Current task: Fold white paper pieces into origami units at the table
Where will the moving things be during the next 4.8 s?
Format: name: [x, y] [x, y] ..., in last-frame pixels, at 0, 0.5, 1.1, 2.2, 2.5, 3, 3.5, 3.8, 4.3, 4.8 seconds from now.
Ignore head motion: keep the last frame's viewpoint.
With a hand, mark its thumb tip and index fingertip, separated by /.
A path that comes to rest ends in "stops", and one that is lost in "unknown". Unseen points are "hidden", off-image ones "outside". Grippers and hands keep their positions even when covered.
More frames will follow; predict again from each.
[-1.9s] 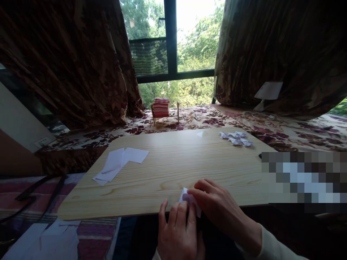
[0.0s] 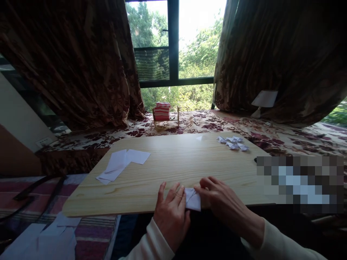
folded white paper piece: [192, 199] [189, 189] [190, 194] [193, 195] [192, 195] [193, 198] [190, 198] [188, 196] [185, 193] [185, 193]
left hand: [191, 208]/[190, 194] [190, 210]/[190, 197] [197, 224]/[196, 206] [186, 220]/[197, 211] [189, 216]/[198, 205] [184, 211]/[195, 195] [182, 216]/[190, 199] [184, 217]/[190, 202] [184, 219]/[191, 204] [188, 218]/[192, 207]
right hand: [204, 193]/[197, 195] [207, 201]/[191, 194] [203, 191]/[195, 193] [202, 196]/[202, 200] [199, 201]/[201, 203] [199, 201]/[203, 204] [198, 199]/[193, 193] [195, 202]/[194, 198] [190, 194]/[191, 193] [190, 184]/[191, 191]

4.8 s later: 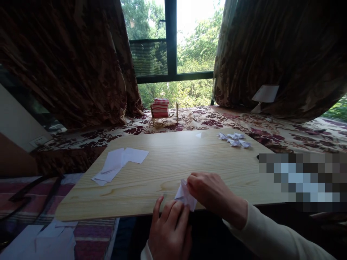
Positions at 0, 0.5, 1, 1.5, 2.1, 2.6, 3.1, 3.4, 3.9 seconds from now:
folded white paper piece: [185, 194] [189, 189] [190, 188] [190, 193] [189, 190] stops
left hand: [188, 221]/[192, 209] [182, 191]/[184, 185] [182, 185]/[185, 177] [181, 185]/[185, 181] [178, 177]/[176, 187] [198, 214]/[197, 197] [199, 216]/[196, 194] [202, 221]/[199, 197] [201, 226]/[198, 194]
right hand: [190, 184]/[192, 191] [194, 180]/[199, 190] [194, 179]/[198, 188] [193, 187]/[194, 189] [194, 196]/[194, 191] [193, 194]/[198, 193] [198, 186]/[203, 193] [197, 182]/[200, 191] [197, 185]/[200, 193]

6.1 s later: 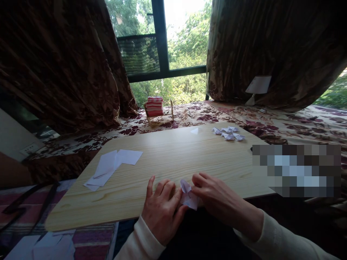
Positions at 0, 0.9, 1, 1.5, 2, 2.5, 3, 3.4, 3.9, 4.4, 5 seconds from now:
folded white paper piece: [188, 195] [188, 193] [189, 193] [189, 194] [190, 193] [189, 194] [190, 195] [190, 194] [189, 194] [185, 188] [185, 189]
left hand: [187, 203]/[185, 192] [190, 220]/[192, 198] [194, 221]/[192, 196] [197, 221]/[192, 195] [198, 217]/[192, 192] [193, 215]/[191, 192] [197, 214]/[191, 192] [194, 212]/[190, 192] [188, 211]/[190, 189] [178, 208]/[186, 187] [177, 207]/[186, 189]
right hand: [198, 194]/[193, 197] [200, 195]/[193, 200] [199, 195]/[193, 201] [186, 183]/[196, 191] [185, 178]/[191, 187] [187, 185]/[178, 186] [181, 189]/[187, 189] [181, 187]/[187, 187] [181, 182]/[187, 183] [184, 166]/[185, 170] [184, 178]/[183, 182]

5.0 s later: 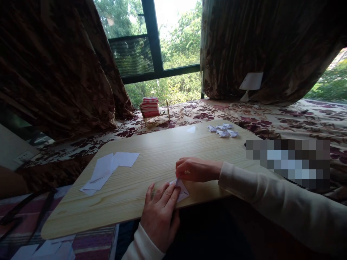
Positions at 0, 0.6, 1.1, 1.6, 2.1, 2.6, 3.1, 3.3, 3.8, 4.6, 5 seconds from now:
left hand: [174, 207]/[182, 188] [184, 209]/[183, 188] [182, 209]/[184, 187] [181, 209]/[183, 186] [181, 209]/[183, 187] [180, 210]/[182, 190] [176, 209]/[181, 189] [177, 208]/[182, 190] [180, 210]/[184, 194] [186, 210]/[189, 193] [186, 213]/[189, 194]
right hand: [180, 178]/[178, 182] [189, 175]/[178, 179] [186, 185]/[177, 186] [186, 184]/[177, 188] [183, 184]/[178, 189] [183, 186]/[176, 187] [183, 186]/[177, 190] [185, 187]/[177, 187] [189, 191]/[178, 188] [191, 190]/[179, 189] [190, 191]/[182, 188]

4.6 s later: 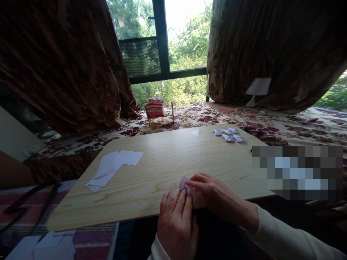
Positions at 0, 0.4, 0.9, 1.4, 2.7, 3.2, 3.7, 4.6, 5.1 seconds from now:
left hand: [190, 212]/[194, 195] [191, 215]/[194, 196] [192, 212]/[191, 192] [195, 211]/[189, 188] [183, 212]/[187, 194] [182, 212]/[187, 195] [188, 208]/[188, 188] stops
right hand: [195, 192]/[184, 190] [194, 193]/[187, 190] [194, 192]/[186, 188] [193, 191]/[183, 191] [186, 192]/[184, 193] [186, 191]/[180, 191] [187, 192]/[180, 191] [193, 185]/[185, 185] [184, 182]/[184, 186]

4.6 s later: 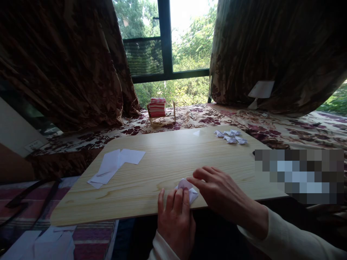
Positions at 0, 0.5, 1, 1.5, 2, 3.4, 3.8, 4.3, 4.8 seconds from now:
right hand: [195, 185]/[187, 184] [185, 181]/[186, 185] [186, 181]/[190, 186] [192, 174]/[182, 173] [185, 177]/[182, 183] [184, 186]/[189, 191] [185, 184]/[187, 188] [189, 189]/[185, 192] [192, 184]/[183, 189]

